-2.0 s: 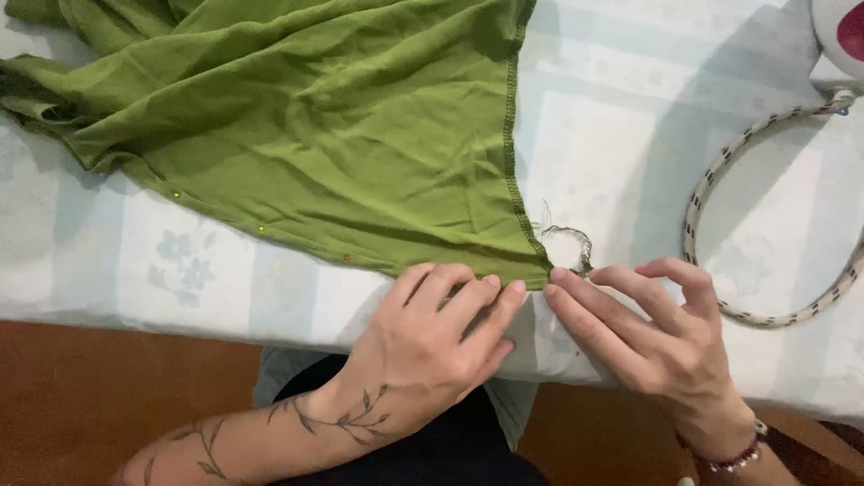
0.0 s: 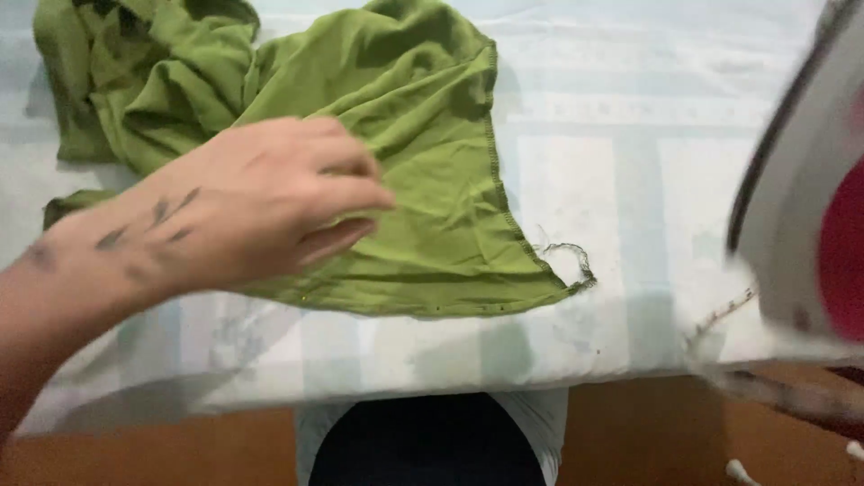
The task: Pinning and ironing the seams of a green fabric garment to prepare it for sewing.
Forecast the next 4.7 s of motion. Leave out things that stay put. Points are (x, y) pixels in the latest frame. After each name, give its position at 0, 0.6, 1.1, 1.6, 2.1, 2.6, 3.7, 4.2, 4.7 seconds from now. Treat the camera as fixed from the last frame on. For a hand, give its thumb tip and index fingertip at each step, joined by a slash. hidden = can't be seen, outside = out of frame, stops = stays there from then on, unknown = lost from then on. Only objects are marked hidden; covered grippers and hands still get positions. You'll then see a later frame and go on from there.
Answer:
green fabric garment: (331, 101) (333, 188) (339, 182) (305, 148) (296, 155) (285, 163) (299, 167) (286, 169) (294, 171)
white and pink iron: (817, 216) (635, 392) (613, 385) (618, 385) (591, 411) (574, 428) (587, 423) (554, 416) (514, 407)
left hand: (369, 236)/(390, 209) (509, 159)/(495, 146) (486, 109)/(474, 96) (472, 211)/(471, 214) (333, 291)/(365, 288) (306, 312)/(313, 304) (259, 309)/(241, 310) (247, 303)/(236, 301) (242, 302)/(235, 308)
right hand: (863, 253)/(784, 253) (660, 438)/(660, 414) (634, 435)/(635, 387) (635, 433)/(640, 381) unknown

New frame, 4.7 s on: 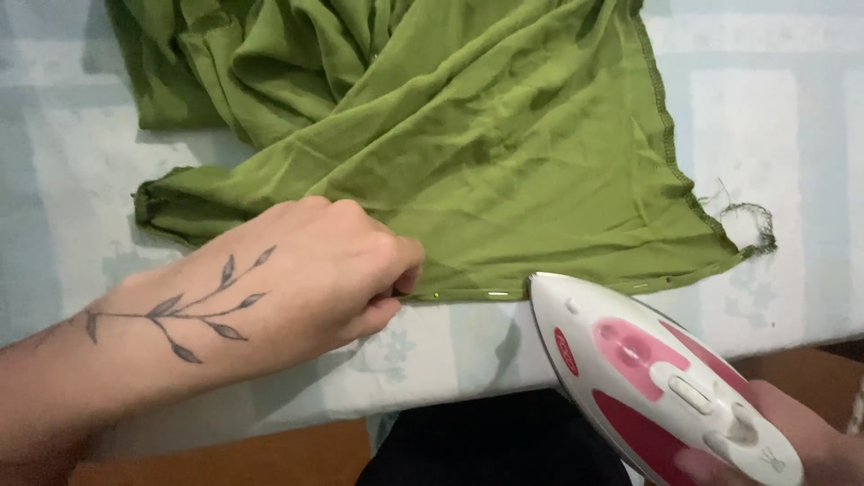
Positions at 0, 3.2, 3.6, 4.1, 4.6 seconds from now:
green fabric garment: (432, 128) (578, 75) (526, 76) (524, 55) (529, 98)
white and pink iron: (661, 385) outside stops
left hand: (376, 293)/(368, 299) outside (478, 250)/(486, 205) (480, 181)/(496, 172) (469, 275)/(497, 255)
right hand: (675, 467)/(646, 437) (785, 259)/(809, 247) (732, 222)/(725, 196) (754, 180)/(727, 175) (761, 267)/(741, 256)

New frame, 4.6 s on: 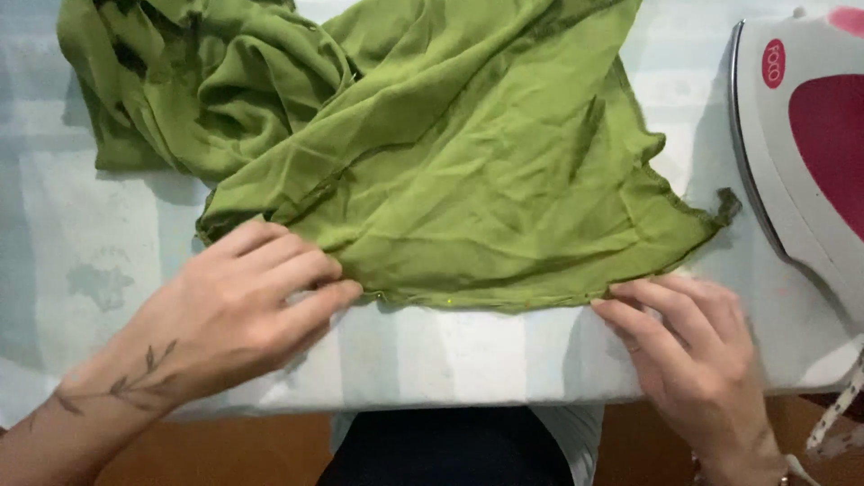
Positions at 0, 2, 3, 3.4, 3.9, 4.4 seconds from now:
green fabric garment: (405, 149) (397, 102) (410, 137) (424, 123) (453, 68) (453, 68)
white and pink iron: (810, 155) (810, 155) (810, 155) (810, 155) (810, 155) (801, 379)
right hand: (619, 314)/(603, 302) (743, 256)/(753, 257) (718, 243)/(696, 236) (747, 244)/(748, 236) outside outside

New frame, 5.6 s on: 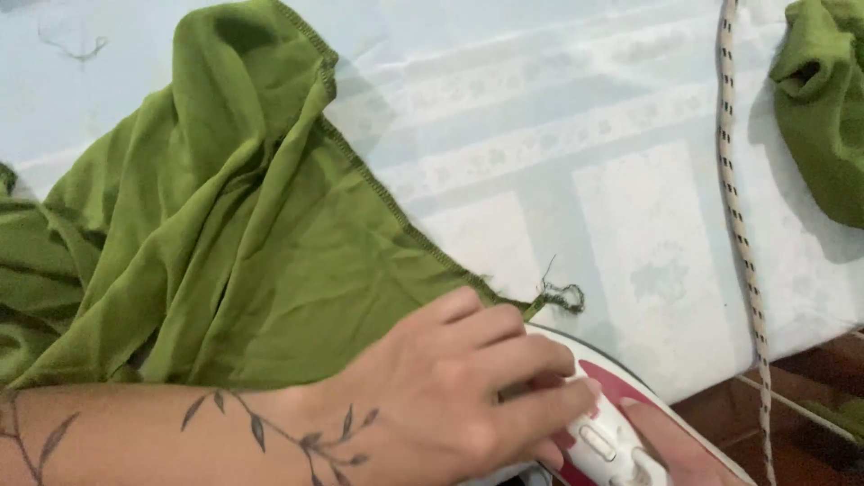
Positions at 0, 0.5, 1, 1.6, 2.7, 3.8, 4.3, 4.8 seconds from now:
green fabric garment: (216, 270) (244, 253) (226, 261) (213, 264) (213, 264) (194, 296) (187, 312) (192, 310)
white and pink iron: (621, 425) (623, 404) (618, 406) (621, 399) (598, 406) (619, 388) (624, 392) (611, 391)
left hand: outside/(589, 397) (579, 411)/(597, 394) (570, 405)/(598, 399) (578, 395)/(609, 392) (566, 336)/(589, 334) (294, 462)/(321, 466) (317, 463)/(311, 475) (315, 465)/(321, 463)
right hand: (689, 440)/(681, 367) (557, 312)/(559, 311) (560, 304)/(552, 311) (613, 295)/(576, 277) (625, 455)/(613, 348) (652, 440)/(619, 339) (667, 456)/(614, 356) (639, 455)/(587, 359)

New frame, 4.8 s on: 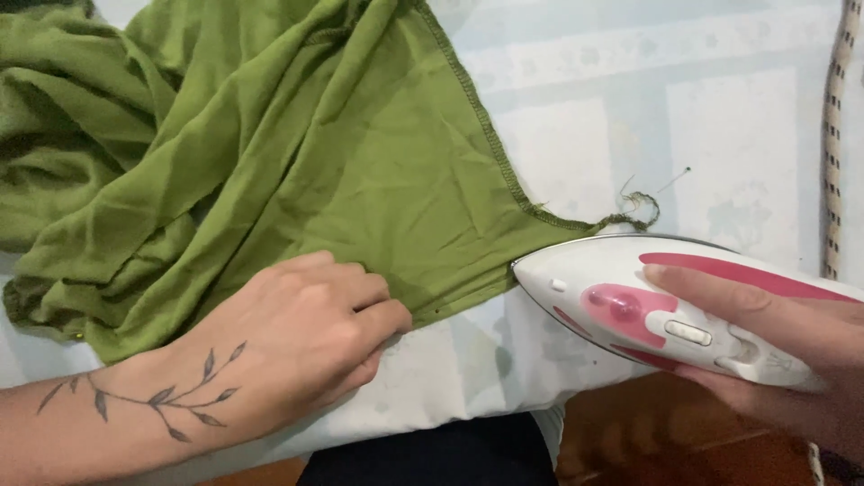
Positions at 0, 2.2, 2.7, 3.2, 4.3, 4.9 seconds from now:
green fabric garment: (263, 169) (237, 193) (265, 168) (285, 184) (298, 198) (312, 200)
white and pink iron: (675, 313) (778, 17) outside stops
dark-headed sewing pin: (675, 178) (675, 178) (675, 178) (676, 196) hidden hidden
left hand: (366, 341)/(373, 340) (453, 394)/(477, 365) (494, 351)/(495, 335) (548, 295)/(529, 302) (545, 244)/(549, 278) (556, 256)/(545, 303)
right hand: (695, 379)/(659, 273) outside (655, 298)/(632, 287) (723, 206)/(712, 196) (618, 250)/(607, 238) (607, 246)/(603, 244)

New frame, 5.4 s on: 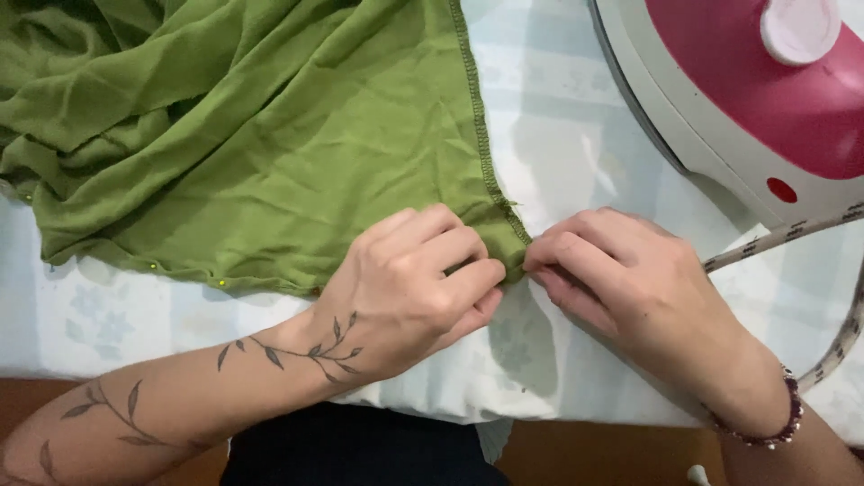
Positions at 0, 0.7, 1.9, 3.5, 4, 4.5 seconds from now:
green fabric garment: (257, 128) (242, 122) (184, 120) (184, 89) (185, 106) (203, 115)
white and pink iron: (749, 81) (749, 81) (749, 81) hidden (554, 387) (524, 370)
left hand: (488, 263)/(470, 283) (460, 312)/(465, 273) (386, 346)/(390, 325) (215, 318)/(233, 289) (242, 300)/(233, 289) (210, 270)/(235, 285)
right hand: (540, 264)/(541, 264) (533, 285)/(546, 252) (481, 273)/(475, 273) unknown

